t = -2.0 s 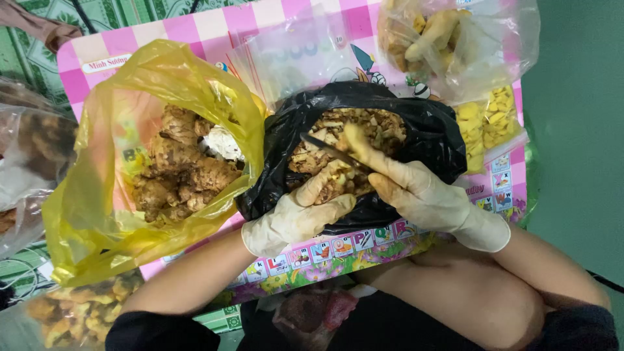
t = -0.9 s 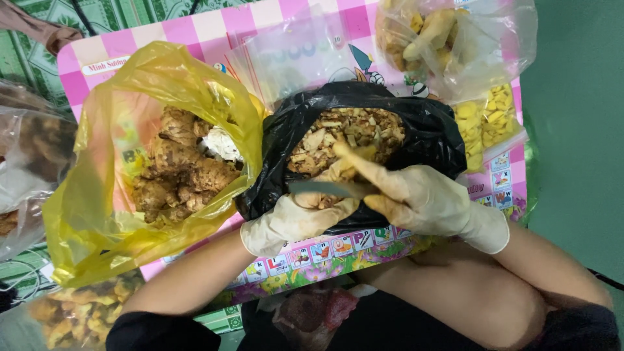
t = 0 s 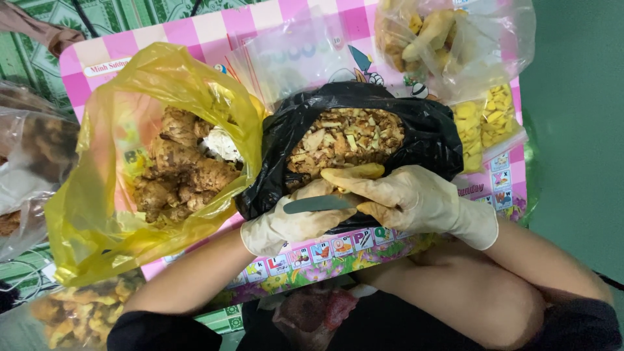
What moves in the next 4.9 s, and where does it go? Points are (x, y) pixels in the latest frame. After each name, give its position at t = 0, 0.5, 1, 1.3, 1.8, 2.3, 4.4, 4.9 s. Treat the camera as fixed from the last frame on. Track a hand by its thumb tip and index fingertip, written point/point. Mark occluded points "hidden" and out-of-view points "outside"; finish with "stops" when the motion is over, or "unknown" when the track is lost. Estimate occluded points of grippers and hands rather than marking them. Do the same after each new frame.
knife with yellow handle: (331, 202) (330, 193) (332, 198) (333, 198) (330, 195) (336, 186) (333, 202) (328, 186)
left hand: (328, 200)/(344, 193) (337, 221)/(348, 202) (332, 221)/(343, 188) (332, 220)/(344, 191) (336, 219)/(349, 200) (338, 218)/(346, 192) (331, 183)/(347, 197) (346, 207)/(352, 205)
right hand: (364, 209)/(339, 181) (358, 202)/(334, 172) (365, 208)/(339, 168) (366, 209)/(339, 174) (369, 203)/(344, 178) (372, 200)/(341, 166) (365, 209)/(340, 183) (371, 197)/(337, 166)

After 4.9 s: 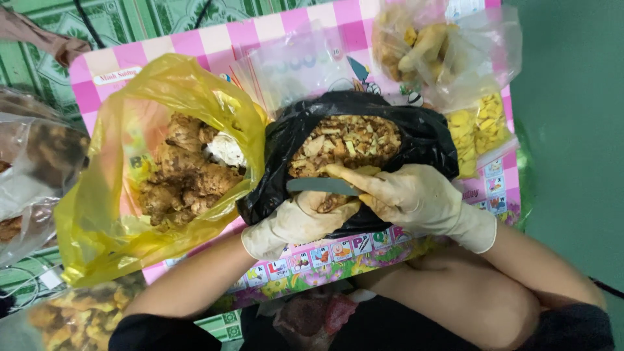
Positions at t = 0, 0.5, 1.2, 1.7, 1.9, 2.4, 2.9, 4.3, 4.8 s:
knife with yellow handle: (333, 185) (336, 164) (319, 162) (344, 170) (353, 154) (339, 196) (334, 191) (342, 194) (375, 186)
piece of ginger root: (329, 200) (334, 186) (323, 185) (328, 189) (329, 183) (331, 189) (329, 193) (332, 188) (329, 187)
left hand: (348, 208)/(354, 206) (348, 207)/(354, 185) (333, 207)/(340, 177) (339, 207)/(344, 180) (342, 212)/(353, 168) (339, 217)/(352, 184) (340, 218)/(350, 205) (343, 213)/(356, 193) (349, 193)/(355, 154)
right hand: (373, 197)/(343, 167) (369, 189)/(345, 149) (372, 192)/(338, 172) (369, 192)/(354, 149) (375, 184)/(361, 141) (366, 210)/(342, 162) (366, 205)/(339, 159) (376, 209)/(350, 170) (412, 202)/(380, 160)

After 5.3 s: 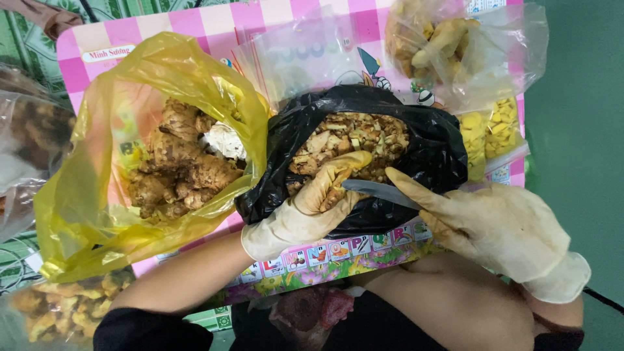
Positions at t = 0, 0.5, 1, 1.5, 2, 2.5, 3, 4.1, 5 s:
piece of ginger root: (334, 193) (340, 196) (343, 201) (336, 188) (346, 198) (348, 207) (346, 201) (333, 194) (342, 204)
left hand: (353, 202)/(360, 163) (354, 204)/(367, 166) (351, 204)/(369, 168) (357, 198)/(369, 155) (359, 209)/(380, 173) (351, 206)/(376, 174) (355, 203)/(374, 167) (345, 215)/(365, 186) (345, 212)/(374, 172)
right hand: (434, 222)/(398, 175) (447, 229)/(406, 186) (450, 234)/(405, 189) (431, 214)/(392, 176) (469, 231)/(413, 190) (469, 232)/(412, 197) (445, 216)/(397, 197) (417, 210)/(393, 175) (479, 204)/(415, 175)

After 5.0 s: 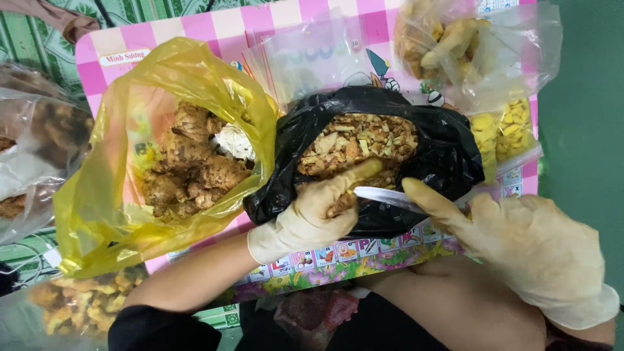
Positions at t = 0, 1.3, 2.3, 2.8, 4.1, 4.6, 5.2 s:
knife with yellow handle: (400, 200) (401, 198) (383, 178) (384, 172) (350, 207) (370, 196) (378, 194)
piece of ginger root: (342, 202) (343, 202) (331, 186) (333, 188) (347, 201) (352, 197) (350, 189)
left hand: (346, 210)/(374, 169) (346, 205)/(371, 166) (338, 189)/(354, 152) (351, 202)/(362, 158) (364, 215)/(378, 202) (352, 213)/(378, 184) (353, 215)/(374, 170)
right hand: (482, 201)/(414, 172) (471, 176)/(412, 156) (434, 170)/(399, 146) (416, 202)/(389, 157) (381, 213)/(376, 189) (396, 220)/(375, 186) (396, 213)/(386, 154)

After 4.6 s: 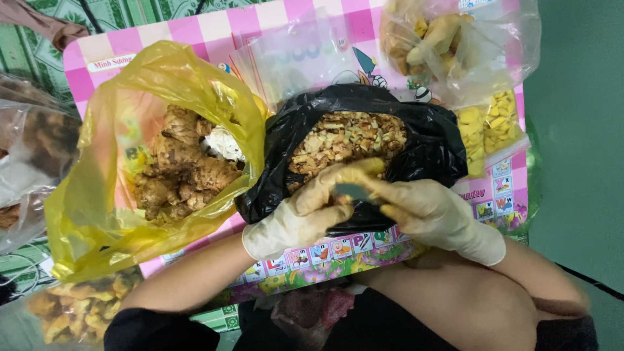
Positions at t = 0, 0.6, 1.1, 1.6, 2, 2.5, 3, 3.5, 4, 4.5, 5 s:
knife with yellow handle: (361, 192) (368, 190) (349, 198) (338, 192) (360, 176) (384, 172) (359, 214) (351, 190) (361, 173) (354, 200) (346, 190)
left hand: (343, 210)/(368, 179) (344, 212)/(363, 166) (352, 205)/(365, 183) (353, 202)/(364, 196) (366, 210)/(363, 195) (353, 209)/(365, 170) (359, 227)/(358, 185) (355, 227)/(345, 186) (364, 211)/(350, 181) (355, 203)/(344, 179) (350, 201)/(334, 173)
right hand: (387, 215)/(365, 182) (386, 208)/(375, 151) (366, 209)/(357, 172) (363, 208)/(348, 183) (378, 202)/(368, 155) (389, 194)/(381, 140) (382, 228)/(359, 177) (373, 207)/(356, 182) (382, 201)/(364, 157) (379, 217)/(357, 159) (367, 205)/(354, 171)

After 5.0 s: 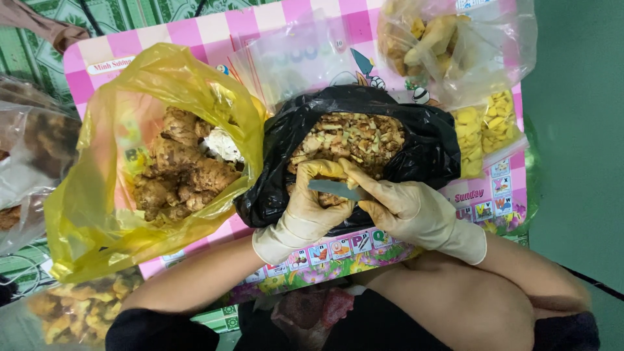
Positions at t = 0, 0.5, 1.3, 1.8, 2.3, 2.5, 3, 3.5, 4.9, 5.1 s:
knife with yellow handle: (343, 190) (341, 177) (365, 164) (353, 193) (378, 160) (382, 174) (364, 181) (357, 195) (342, 210) (341, 211)
piece of ginger root: (333, 194) (334, 192) (339, 189) (336, 204) (340, 174) (352, 183) (347, 193) (342, 189) (345, 193) (346, 194)
left hand: (348, 201)/(332, 173) (352, 196)/(334, 170) (350, 206)/(336, 167) (346, 198)/(349, 195) (343, 199)/(352, 153) (354, 213)/(353, 160) (346, 220)/(343, 180) (314, 174)/(346, 188) (337, 179)/(340, 188) (336, 181)/(344, 185)
right hand: (365, 205)/(351, 170) (369, 199)/(359, 172) (374, 201)/(370, 149) (376, 206)/(358, 155) (397, 191)/(384, 155) (400, 201)/(382, 156) (395, 206)/(371, 176) (391, 213)/(366, 188) (372, 218)/(354, 178) (369, 215)/(349, 176)

